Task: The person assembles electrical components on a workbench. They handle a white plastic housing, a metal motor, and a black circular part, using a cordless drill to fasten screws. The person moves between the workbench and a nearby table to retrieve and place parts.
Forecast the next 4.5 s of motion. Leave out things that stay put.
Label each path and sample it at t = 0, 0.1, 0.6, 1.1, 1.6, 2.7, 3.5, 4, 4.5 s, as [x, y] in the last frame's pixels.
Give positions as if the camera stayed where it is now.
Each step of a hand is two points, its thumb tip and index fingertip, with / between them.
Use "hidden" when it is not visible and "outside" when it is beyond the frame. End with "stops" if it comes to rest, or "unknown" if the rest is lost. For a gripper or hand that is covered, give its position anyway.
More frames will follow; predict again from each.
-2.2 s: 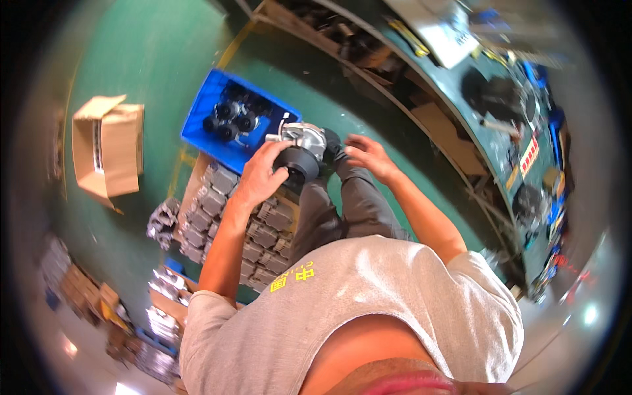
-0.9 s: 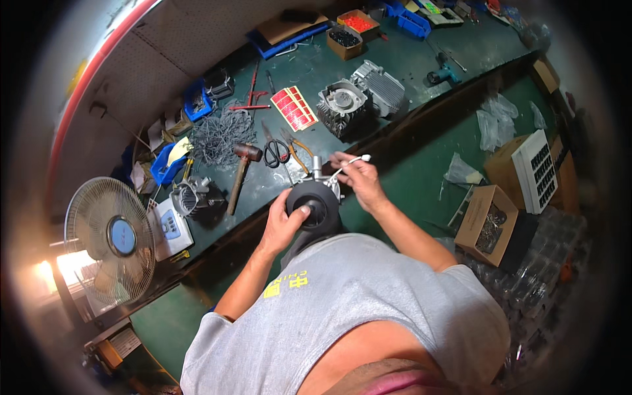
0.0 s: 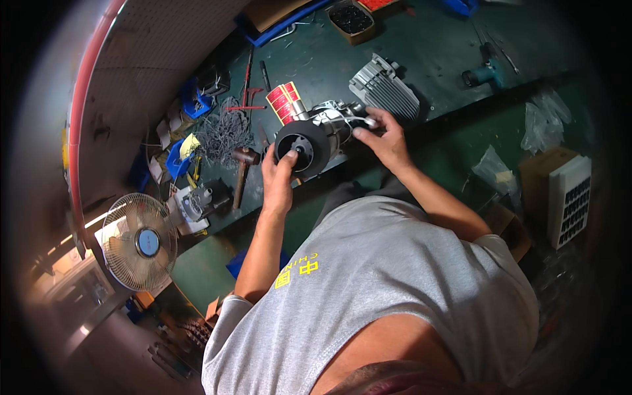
metal blower motor assembly with black impeller: [312, 138] [309, 143] [291, 156] [311, 133] [312, 131] [317, 128] stops
left hand: [293, 152]/[294, 139] [285, 159]/[286, 145] [263, 178]/[264, 158] [294, 138]/[297, 126] [295, 135]/[298, 126] [299, 129]/[300, 123] [313, 157]/[306, 153] [298, 157]/[295, 148] [319, 136]/[297, 109]
right hand: [358, 130]/[365, 112] [351, 134]/[365, 103] [328, 110]/[314, 93] [363, 121]/[358, 112] [360, 130]/[358, 125] [355, 132]/[354, 127] [353, 146]/[353, 137] [345, 130]/[354, 113] [335, 132]/[340, 107]

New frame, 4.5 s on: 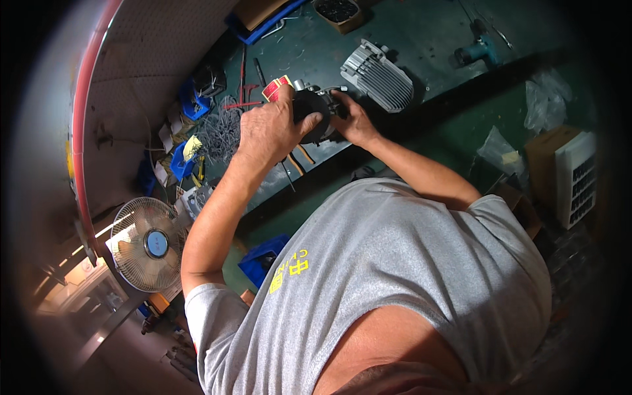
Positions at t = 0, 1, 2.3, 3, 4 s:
metal blower motor assembly with black impeller: [310, 115] [308, 114] [309, 115] [287, 53] [305, 69]
left hand: [310, 121]/[288, 97] [309, 119]/[282, 101] [294, 112]/[295, 110] [275, 46]/[281, 50] [257, 72]/[252, 71]
right hand: [329, 118]/[333, 93] [330, 118]/[332, 95] [329, 117]/[335, 93] [401, 116]/[399, 111] [440, 137]/[437, 133]

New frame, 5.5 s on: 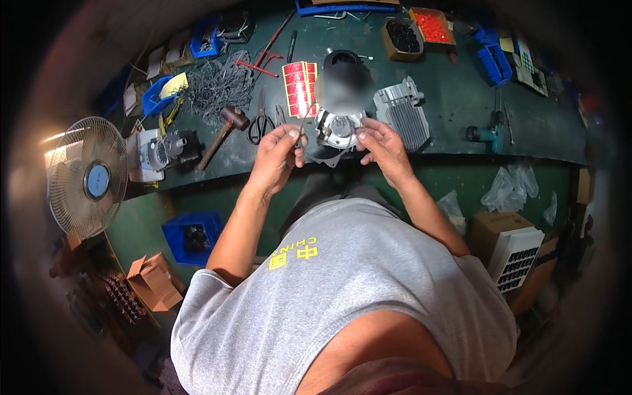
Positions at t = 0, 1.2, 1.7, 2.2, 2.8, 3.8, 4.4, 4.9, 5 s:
metal blower motor assembly with black impeller: [344, 72] [344, 72] [344, 72] [344, 72] [344, 72] [314, 68] [349, 124] stops
thin gray gasket: [324, 144] [340, 126] [340, 124] [340, 125] [338, 128] [340, 124] hidden hidden hidden
left hand: [295, 130]/[302, 133] [315, 137]/[315, 139] [319, 137]/[317, 139] [318, 139]/[315, 139] [319, 71]/[307, 72] [271, 61]/[276, 64] [311, 112]/[315, 111] [319, 111]/[319, 114] [320, 110]/[320, 114]
right hand: [362, 134]/[359, 124] [359, 153]/[365, 143] [358, 149]/[365, 143] [358, 150]/[364, 144] stops

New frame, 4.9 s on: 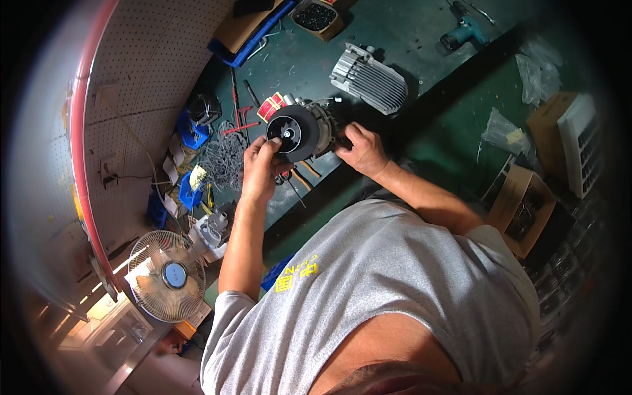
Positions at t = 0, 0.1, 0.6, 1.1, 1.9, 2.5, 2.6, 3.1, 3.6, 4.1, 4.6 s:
metal blower motor assembly with black impeller: [300, 131] [300, 131] [303, 129] [301, 132] [311, 126] [313, 125] [314, 124] [317, 122] [328, 119] [309, 128] [309, 128]
left hand: [276, 139]/[282, 139] [277, 138]/[282, 139] [280, 134]/[285, 138] [267, 144]/[278, 142] [315, 156]/[306, 152] [307, 140]/[300, 131] [308, 139]/[301, 130] [301, 127]/[292, 120] [304, 120]/[306, 113] [314, 163]/[304, 154] [315, 158]/[308, 151]
right hand: [341, 142]/[347, 136] [341, 143]/[347, 136] [341, 143]/[346, 135] [343, 145]/[345, 134] [349, 134]/[348, 124] [339, 111]/[336, 108] [339, 112]/[337, 107] [340, 93]/[334, 91] [342, 97]/[337, 99] [353, 136]/[352, 127] [347, 137]/[347, 131]

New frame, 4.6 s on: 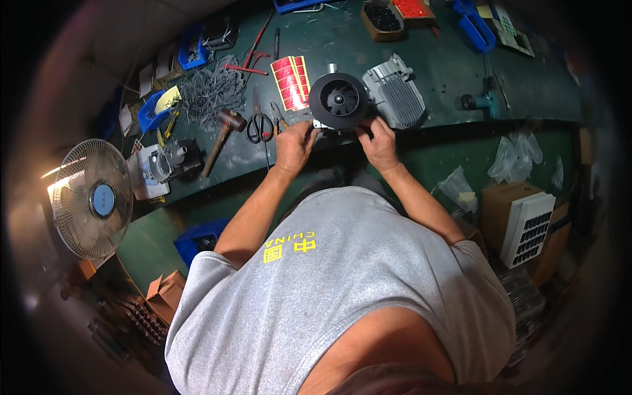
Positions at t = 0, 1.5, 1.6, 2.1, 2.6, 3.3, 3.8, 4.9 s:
metal blower motor assembly with black impeller: [338, 102] [347, 99] [347, 99] [350, 102] [343, 100] [350, 102] stops
left hand: [317, 132]/[313, 123] [340, 116]/[339, 75] [346, 114]/[337, 76] [331, 115]/[385, 87] [340, 111]/[319, 79] [320, 120]/[379, 80] [335, 119]/[366, 73] [354, 104]/[317, 70]
right hand: [359, 128]/[362, 123] [346, 112]/[359, 94] stops

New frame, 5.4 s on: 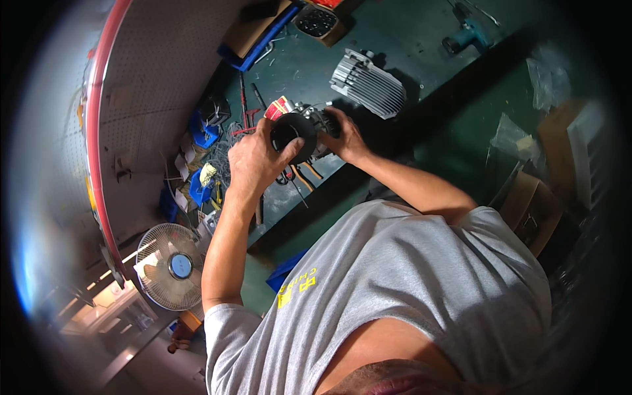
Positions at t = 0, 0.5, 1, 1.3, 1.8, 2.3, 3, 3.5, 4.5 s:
metal blower motor assembly with black impeller: [299, 135] [304, 129] [296, 138] [294, 136] [296, 136] [296, 136] [296, 136] [296, 136] [318, 52]
teal cordless drill: [465, 37] [465, 37] [465, 37] [465, 37] [465, 37] [469, 33] [459, 28] [256, 90] [254, 230]
left hand: [301, 141]/[272, 127] [291, 154]/[287, 114] [269, 129]/[249, 131] [287, 181]/[276, 177] [316, 180]/[309, 176] [321, 203]/[315, 201] [395, 86]/[391, 83] [308, 91]/[313, 56] [293, 213]/[282, 208]
right hand: [320, 136]/[329, 110] [319, 135]/[328, 110] [326, 132]/[329, 109] [326, 137]/[328, 113] [387, 105]/[389, 98] [442, 44]/[465, 54] [456, 47]/[458, 52] [374, 93]/[351, 104] [326, 12]/[322, 7]

